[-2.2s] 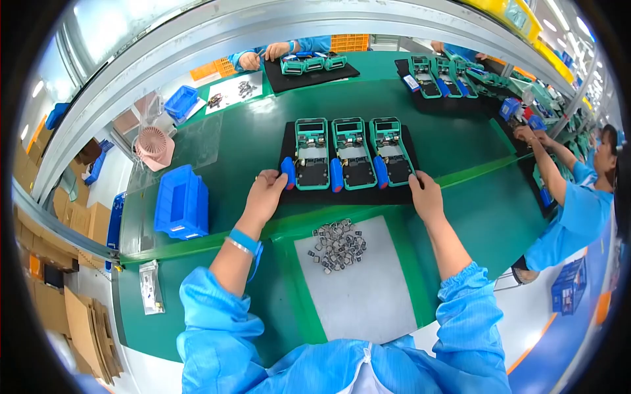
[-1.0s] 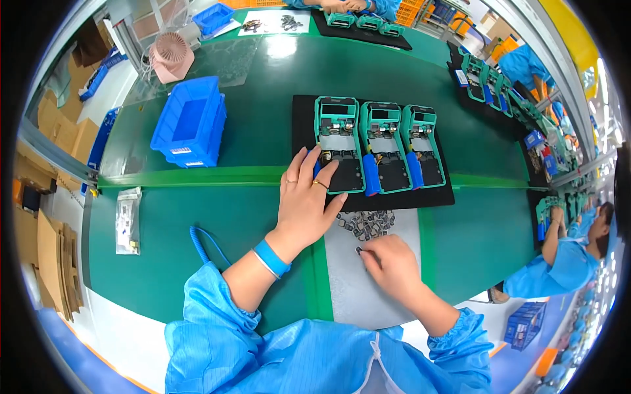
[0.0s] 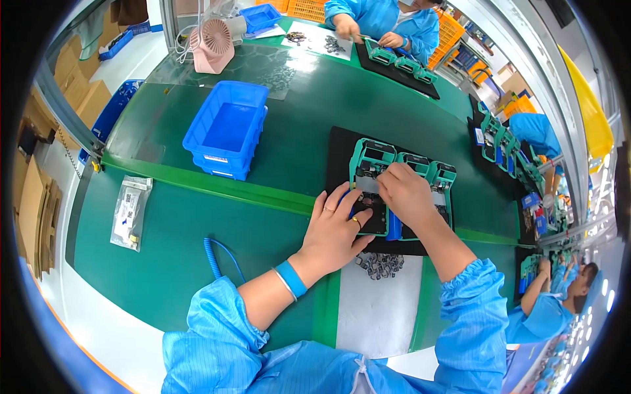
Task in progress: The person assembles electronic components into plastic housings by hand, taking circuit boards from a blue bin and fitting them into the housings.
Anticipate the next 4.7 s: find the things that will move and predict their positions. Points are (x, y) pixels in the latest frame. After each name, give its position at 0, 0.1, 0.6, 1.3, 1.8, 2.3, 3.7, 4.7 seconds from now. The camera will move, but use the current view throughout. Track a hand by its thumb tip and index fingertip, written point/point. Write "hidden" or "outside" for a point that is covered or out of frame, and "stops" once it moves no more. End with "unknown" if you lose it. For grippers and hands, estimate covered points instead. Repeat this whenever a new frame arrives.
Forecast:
right hand: (384, 185)/(386, 185) (385, 185)/(386, 186) (386, 187)/(387, 188) (388, 189)/(389, 190) (387, 191)/(387, 190) (389, 180)/(388, 175) (379, 289)/(384, 288) (417, 206)/(421, 206)

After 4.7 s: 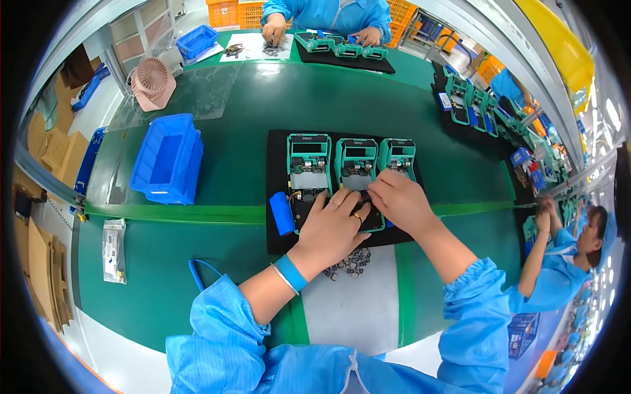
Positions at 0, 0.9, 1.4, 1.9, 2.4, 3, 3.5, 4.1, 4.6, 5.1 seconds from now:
black tray with three green housings: (347, 187) (347, 187) (347, 187) (347, 187) (347, 187) (347, 187) (347, 187) (347, 187) (347, 187) (366, 190)
left hand: (365, 235)/(367, 205) (368, 236)/(367, 207) (368, 234)/(369, 205) (363, 232)/(364, 204) (389, 237)/(395, 202) (394, 228)/(400, 204) unknown
right hand: (375, 192)/(378, 192) (373, 191)/(372, 187) (375, 178)/(375, 173) (355, 284)/(360, 277) (372, 283)/(376, 282) (399, 258)/(401, 255) (405, 184)/(405, 181) (404, 185)/(403, 181) (418, 183)/(424, 182) (424, 217)/(423, 216)

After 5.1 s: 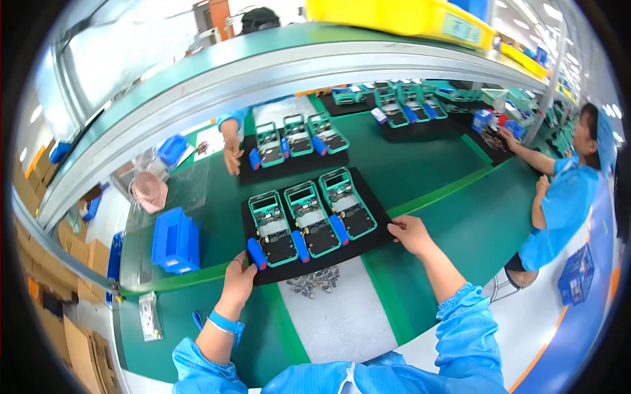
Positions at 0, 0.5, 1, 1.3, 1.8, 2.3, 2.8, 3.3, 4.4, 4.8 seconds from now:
black tray with three green housings: (317, 223) (431, 252) (473, 232) (511, 188) (511, 188) (511, 188) (511, 188) (511, 188) hidden hidden
black tray with three green housings: (294, 148) (294, 148) (294, 148) (294, 148) (293, 158) (296, 176) (310, 235) stops
left hand: (257, 263)/(249, 251) (394, 301)/(373, 277) (452, 275)/(437, 255) (372, 242)/(371, 233) (242, 185)/(229, 180) (243, 210)/(245, 211) (269, 298)/(262, 282) (290, 279)/(277, 253) (311, 273)/(303, 252) (311, 273)/(303, 252)
right hand: (388, 224)/(391, 223) (489, 254)/(488, 254) (481, 234)/(484, 222) (406, 207)/(404, 196) (344, 174)/(353, 162) (351, 196)/(358, 186) (390, 254)/(390, 248) (316, 304)/(315, 297) (300, 233)/(299, 234) (305, 233)/(302, 232)

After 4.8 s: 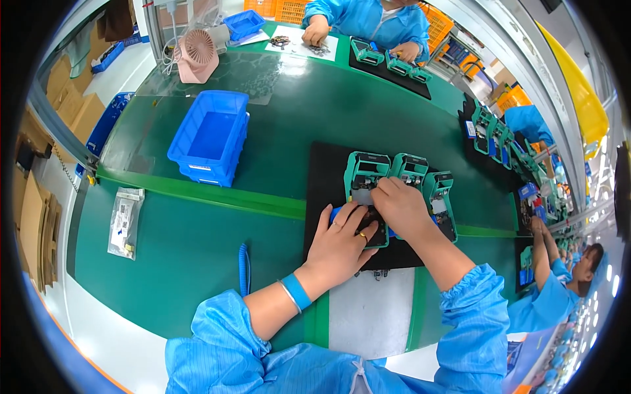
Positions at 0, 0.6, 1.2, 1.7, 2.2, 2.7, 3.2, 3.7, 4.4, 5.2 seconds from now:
left hand: (371, 251)/(376, 225) (367, 247)/(374, 223) (380, 241)/(390, 211) (396, 243)/(407, 218) (393, 247)/(408, 225) (391, 249)/(407, 226) (394, 247)/(408, 225) (392, 244)/(405, 221) (391, 244)/(404, 221) (422, 250)/(435, 230)
right hand: (381, 203)/(381, 202) (385, 199)/(386, 194) (376, 280)/(380, 276) (377, 290)/(377, 286) (409, 209)/(410, 207) (403, 208)/(405, 205) (406, 199)/(409, 195) (364, 285)/(356, 275) (351, 282)/(355, 280) (440, 216)/(443, 212)

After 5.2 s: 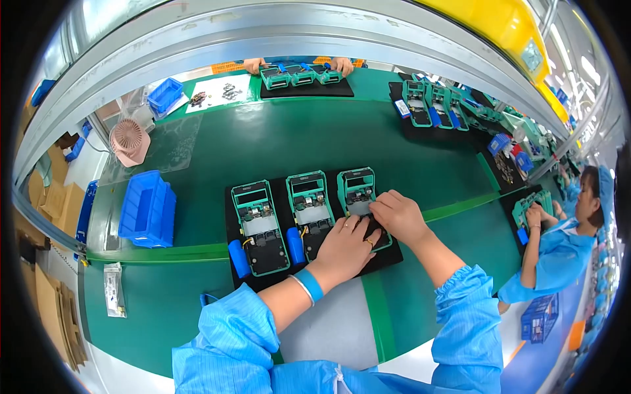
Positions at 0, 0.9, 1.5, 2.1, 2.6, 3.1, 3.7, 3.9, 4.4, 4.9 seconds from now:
black tray with three green housings: (312, 229) (312, 229) (312, 229) (333, 239) (450, 280) (477, 258) stops
black tray with three green housings: (306, 82) (306, 82) (306, 82) (306, 82) (306, 82) (306, 82) (302, 127) (304, 136) (325, 195) (305, 213)
right hand: (379, 212)/(378, 209) (375, 211)/(375, 208) (383, 206)/(390, 205) (411, 252)/(413, 241) (490, 294)/(492, 287) (439, 231)/(446, 213) (310, 152)/(319, 143) (312, 171)/(321, 160) (397, 218)/(403, 207) (369, 209)/(382, 194)

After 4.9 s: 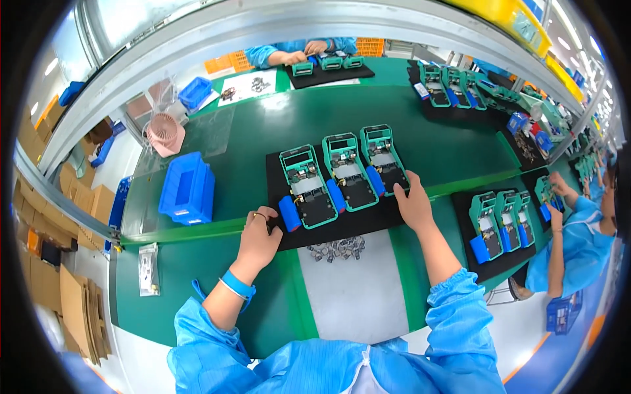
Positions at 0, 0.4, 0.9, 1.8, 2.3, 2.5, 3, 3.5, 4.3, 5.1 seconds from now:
small black electronic component: hidden hidden (366, 264) (318, 184) hidden hidden hidden hidden hidden hidden
left hand: (277, 229)/(274, 215) (316, 238)/(305, 203) (315, 232)/(310, 207) (323, 233)/(316, 208) (325, 234)/(317, 208) (325, 235)/(317, 209) (323, 231)/(314, 205) (311, 231)/(305, 206) (364, 220)/(359, 188) unknown
right hand: (398, 184)/(409, 171) (367, 262)/(361, 255) (371, 263)/(374, 262) (323, 187)/(323, 185) (331, 187)/(329, 185) (330, 188)/(328, 186) (322, 177)/(319, 173) (339, 266)/(342, 263) (372, 195)/(373, 192) (362, 180)/(361, 177)

